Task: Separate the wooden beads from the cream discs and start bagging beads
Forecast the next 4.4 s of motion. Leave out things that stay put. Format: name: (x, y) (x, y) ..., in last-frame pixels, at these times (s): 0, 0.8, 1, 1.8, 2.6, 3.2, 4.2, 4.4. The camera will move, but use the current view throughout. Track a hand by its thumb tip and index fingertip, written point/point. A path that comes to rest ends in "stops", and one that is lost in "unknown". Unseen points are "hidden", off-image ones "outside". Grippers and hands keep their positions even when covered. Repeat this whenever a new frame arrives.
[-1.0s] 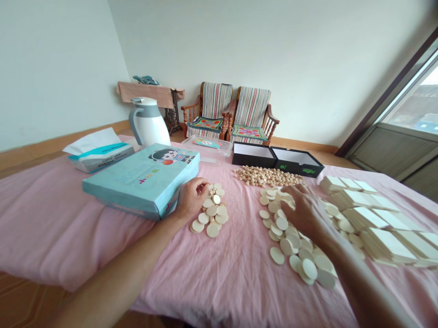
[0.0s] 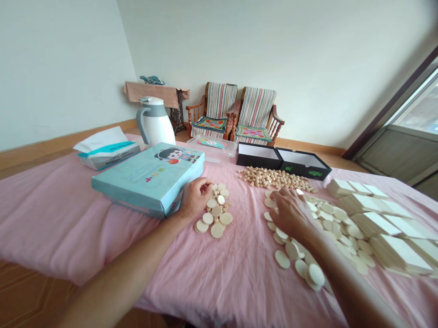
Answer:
cream wooden disc: (217, 211) (245, 215) hidden hidden hidden hidden hidden hidden
cream wooden disc: hidden hidden hidden hidden (219, 225) (219, 225) (274, 211) hidden
right hand: (273, 207)/(271, 203) (249, 220)/(241, 214) (268, 215)/(264, 211) (223, 216)/(216, 209) (231, 224)/(227, 216) (271, 212)/(270, 207) (274, 216)/(270, 210) (257, 220)/(250, 210)

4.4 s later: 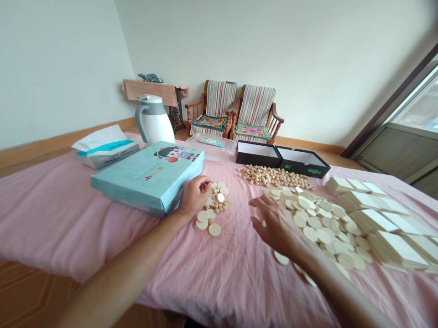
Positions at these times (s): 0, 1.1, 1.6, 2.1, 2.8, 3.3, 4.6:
right hand: (256, 217)/(250, 208) (241, 207)/(234, 201) (242, 199)/(239, 198) (270, 170)/(267, 168) (243, 192)/(240, 192) (262, 176)/(258, 177) (241, 187)/(237, 183)

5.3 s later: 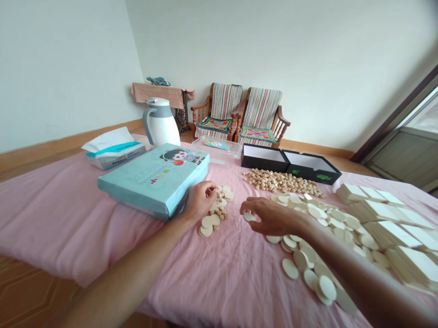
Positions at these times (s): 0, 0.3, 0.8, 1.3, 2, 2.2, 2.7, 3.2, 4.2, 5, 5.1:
small wooden bead: hidden hidden hidden hidden hidden hidden hidden hidden (306, 303) (280, 183) (272, 174)
right hand: (256, 223)/(245, 219) (256, 226)/(247, 222) (237, 211)/(231, 210) (261, 181)/(257, 180) (240, 201)/(235, 200) (262, 181)/(258, 181) (227, 220)/(221, 217) (260, 231)/(252, 231) (295, 265)/(286, 263) (287, 186)/(281, 187) (274, 179)/(269, 177)

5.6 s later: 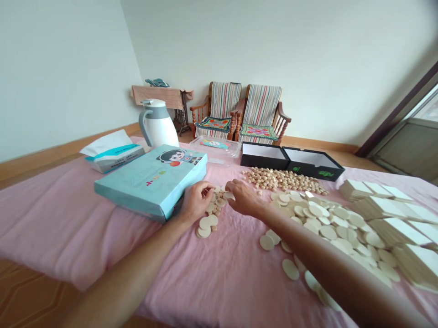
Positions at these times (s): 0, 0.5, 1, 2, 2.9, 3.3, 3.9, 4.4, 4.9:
cream wooden disc: hidden (228, 196) (229, 196) (266, 218) stops
left hand: (213, 190)/(216, 190) (221, 195)/(226, 190) (228, 188)/(228, 187) unknown
right hand: (232, 199)/(228, 193) (293, 212)/(289, 212) (304, 211)/(298, 210) (304, 212)/(299, 213) (301, 212)/(297, 214) (299, 214)/(295, 215) stops

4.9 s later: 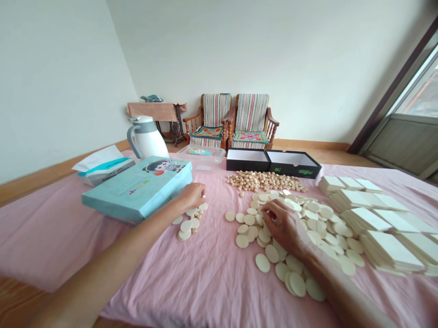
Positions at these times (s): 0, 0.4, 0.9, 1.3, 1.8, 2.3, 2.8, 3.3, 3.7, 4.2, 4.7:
cream wooden disc: hidden hidden hidden hidden hidden (223, 195) (242, 211) stops
left hand: (202, 198)/(204, 198) (216, 186)/(218, 184) (199, 198)/(202, 198) (204, 198)/(206, 200) (207, 190)/(208, 188) (223, 200)/(226, 198) (196, 200)/(198, 202) (194, 207)/(198, 207) (197, 204)/(200, 205) (215, 187)/(218, 185) (201, 213)/(204, 213)

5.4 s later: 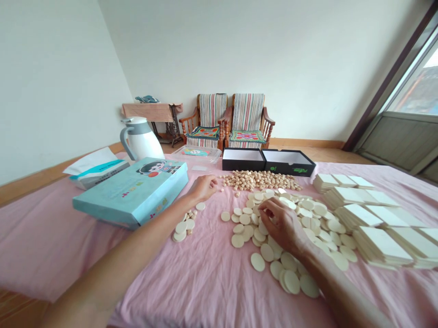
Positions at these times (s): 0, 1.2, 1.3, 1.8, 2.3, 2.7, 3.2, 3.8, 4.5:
cream wooden disc: (201, 206) (201, 206) (201, 206) (201, 206) (201, 206) (201, 206) (220, 204) hidden hidden
cream wooden disc: hidden hidden hidden hidden (191, 203) (191, 203) (191, 203) (189, 205) (242, 212)
left hand: (214, 189)/(217, 187) (191, 213)/(194, 211) (191, 212)/(195, 210) (212, 186)/(217, 182) (183, 199)/(189, 194) (177, 199)/(185, 196) (165, 198)/(169, 189) (167, 195)/(173, 182) (167, 193)/(169, 181)
right hand: (263, 212)/(260, 214) (262, 212)/(259, 215) (263, 212)/(259, 215) (264, 211)/(261, 214) (258, 212)/(255, 213) (211, 213)/(207, 211) (222, 208)/(214, 206) (199, 207)/(190, 205) (240, 213)/(232, 211)

